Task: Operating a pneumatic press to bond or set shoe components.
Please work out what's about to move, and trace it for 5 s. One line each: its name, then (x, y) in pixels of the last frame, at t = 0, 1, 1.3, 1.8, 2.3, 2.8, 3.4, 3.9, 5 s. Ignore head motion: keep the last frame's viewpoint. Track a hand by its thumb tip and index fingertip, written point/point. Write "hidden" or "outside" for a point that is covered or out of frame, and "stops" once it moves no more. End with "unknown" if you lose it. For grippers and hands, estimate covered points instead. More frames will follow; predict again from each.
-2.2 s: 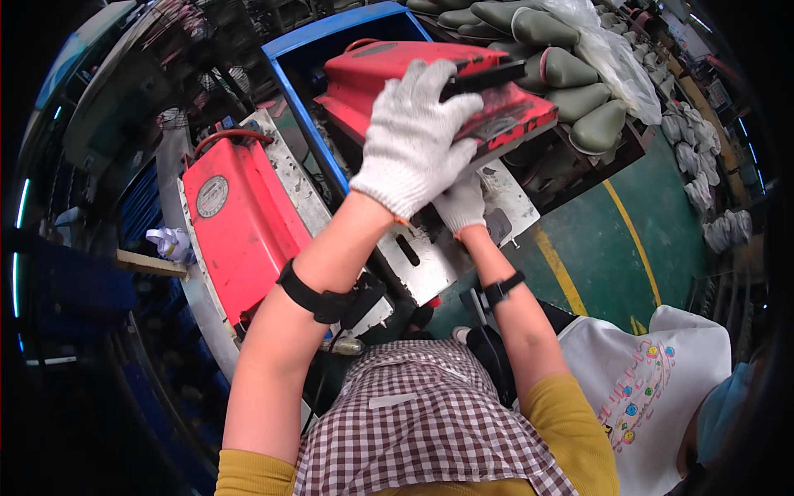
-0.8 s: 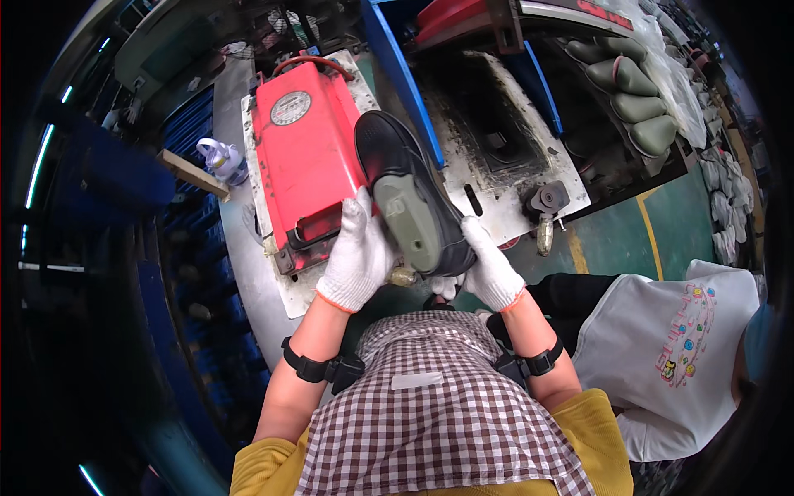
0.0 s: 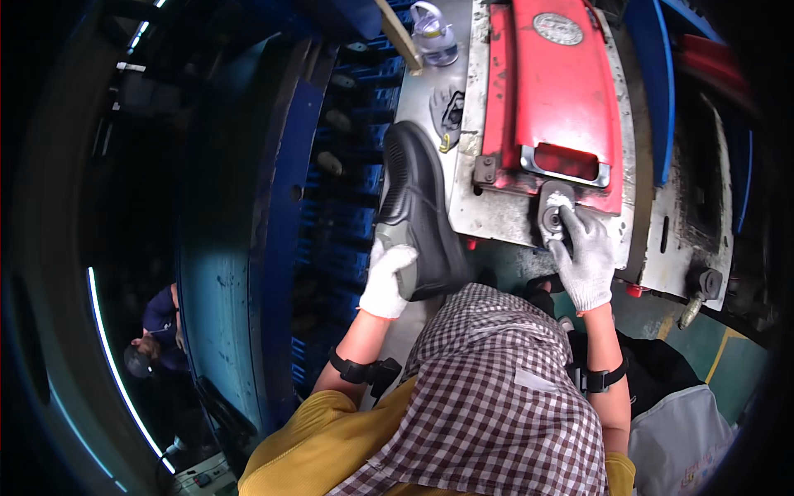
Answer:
red press lid with blue surround: (710, 62) (710, 62) (710, 62) (710, 62) (710, 62) (710, 62) hidden (718, 146) (713, 164)
dark cam latch with taped lever: (702, 293) (702, 293) (702, 293) (702, 293) (702, 293) hidden hidden (686, 286) (691, 276)
black shoe on green last: (418, 211) (305, 285) hidden hidden hidden hidden hidden hidden hidden
black shoe on green last: hidden hidden (288, 295) (366, 226) (691, 208) (699, 162) (701, 168) hidden hidden
left hand: (409, 251)/(406, 222) (311, 266)/(306, 287) (304, 282)/(312, 279) (356, 284)/(366, 250) (655, 231)/(642, 154) unknown
right hand: (562, 240)/(568, 208) (570, 238)/(574, 210) (557, 229)/(564, 197) (553, 239)/(559, 208) (690, 253)/(707, 224) (694, 189)/(706, 162) (697, 190)/(712, 174) (673, 314)/(666, 309) (709, 284)/(704, 286)

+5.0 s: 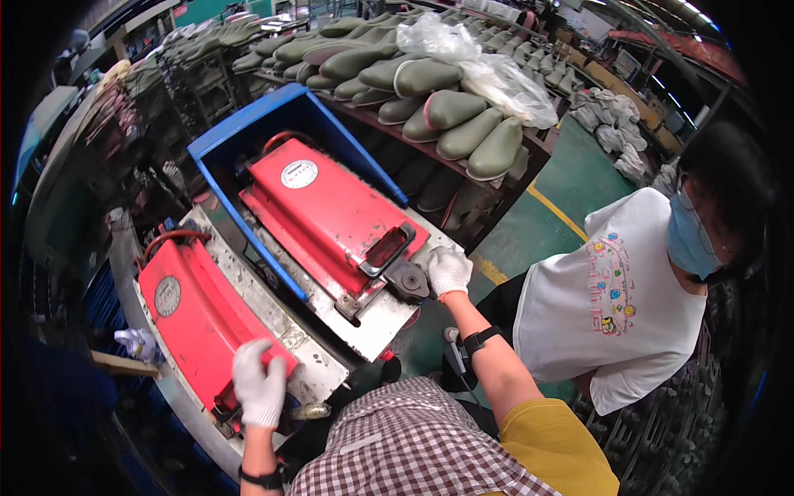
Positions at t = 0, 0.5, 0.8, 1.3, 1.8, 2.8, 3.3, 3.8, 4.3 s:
left hand: (277, 359)/(272, 347) (269, 381)/(255, 385) stops
right hand: (436, 254)/(437, 257) (428, 248)/(431, 251) (428, 246)/(430, 249) (426, 239)/(430, 243) (426, 240)/(429, 241) (428, 237)/(432, 237) (433, 233)/(445, 227) (432, 238)/(435, 240) (431, 236)/(435, 239)

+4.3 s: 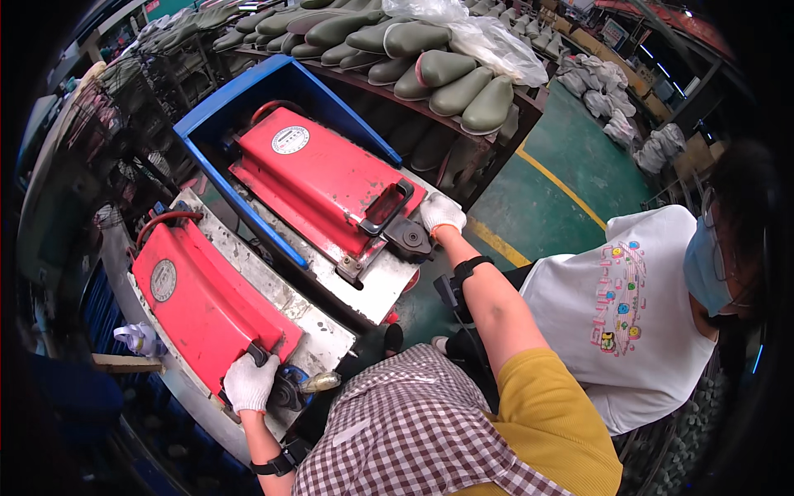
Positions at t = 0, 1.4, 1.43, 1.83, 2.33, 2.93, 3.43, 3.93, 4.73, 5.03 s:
red press lid with round label: (205, 300) (205, 300) (205, 300) (205, 300) (205, 300) (205, 300) (205, 300) (204, 311) (145, 335) (145, 335)
silver cam latch with taped lever: (298, 388) (298, 388) (298, 388) (287, 386) (285, 387) (283, 389) (290, 394) (288, 399) (282, 427) (282, 427)
black shoe on green last: hidden hidden hidden hidden hidden hidden hidden hidden (219, 324) (242, 381)
left hand: (274, 358)/(262, 365) (275, 357)/(260, 362) (274, 357)/(259, 361) (274, 355)/(258, 363) (274, 355)/(258, 361) (270, 355)/(255, 365) (270, 352)/(255, 357) (253, 361)/(241, 353) (184, 416)/(162, 406) (223, 405)/(228, 382)
right hand: (427, 199)/(431, 202) (332, 351)/(338, 346) (322, 360)/(325, 351) (295, 394)/(303, 384) (294, 393)/(303, 386) (291, 395)/(312, 393) (298, 419)/(322, 425) (299, 430)/(313, 434) (231, 313)/(230, 307) (264, 375)/(253, 367)

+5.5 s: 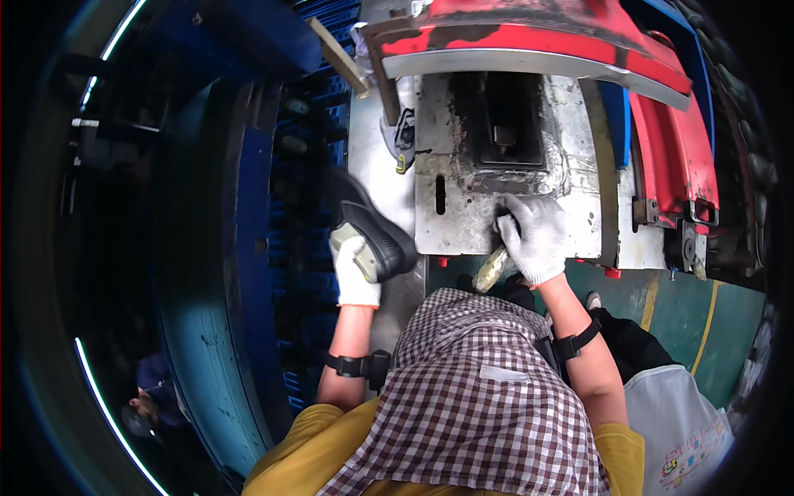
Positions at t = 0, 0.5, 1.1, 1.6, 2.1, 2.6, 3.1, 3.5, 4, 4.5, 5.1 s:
red press lid with blue surround: (674, 143) (674, 143) (674, 143) (674, 143) (674, 143) (674, 143) (674, 143) (674, 143) (674, 143) (674, 143) (674, 127)
red press lid with round label: (527, 37) (527, 37) (527, 37) (527, 37) (527, 37) (563, 39) (527, 81) (512, 93) stops
silver cam latch with taped lever: (499, 254) (499, 254) (499, 254) (499, 254) (499, 254) (499, 254) (499, 254) (526, 242) (551, 250) (584, 232) (584, 232)
black shoe on green last: (366, 227) (284, 242) hidden hidden hidden hidden hidden hidden hidden hidden hidden
black shoe on green last: hidden hidden hidden (350, 268) (506, 100) (499, 95) hidden hidden hidden hidden hidden
left hand: (357, 239)/(349, 222) (297, 237)/(277, 244) (280, 298)/(291, 292) (340, 303)/(349, 274) (381, 158)/(303, 96) outside (582, 137)/(560, 140) (545, 194)/(530, 182) (539, 195)/(522, 182) (553, 159)/(554, 151) (680, 241)/(695, 223)
right hand: (505, 221)/(511, 199) (511, 220)/(510, 202) (508, 218)/(511, 203) (476, 237)/(473, 208) (497, 111)/(528, 80) (481, 116)/(502, 83) (542, 270)/(540, 270) (492, 273)/(467, 264) (543, 261)/(522, 270) (694, 240)/(696, 238) (680, 266)/(680, 267)

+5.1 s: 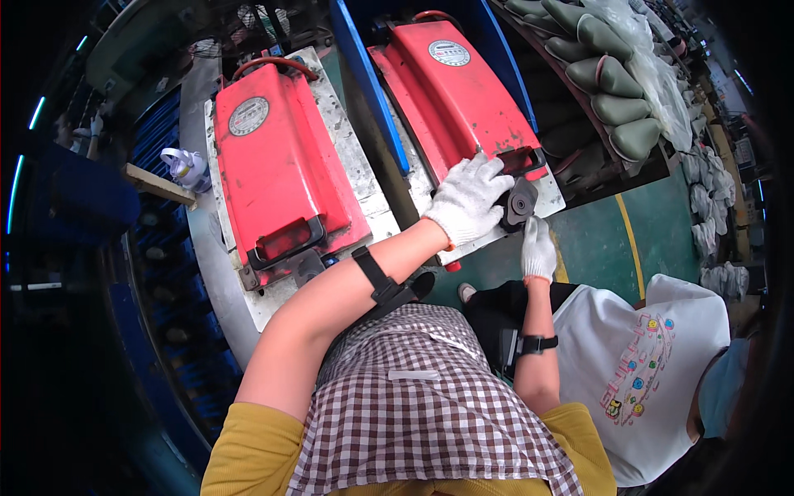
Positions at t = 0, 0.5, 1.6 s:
red press lid with blue surround: (457, 99) (479, 71) (503, 17)
left hand: (496, 207)/(508, 179) (528, 141)/(544, 116) (373, 216)/(390, 204)
right hand: (531, 220)/(536, 220) (490, 188)/(500, 174) (444, 227)/(413, 218)

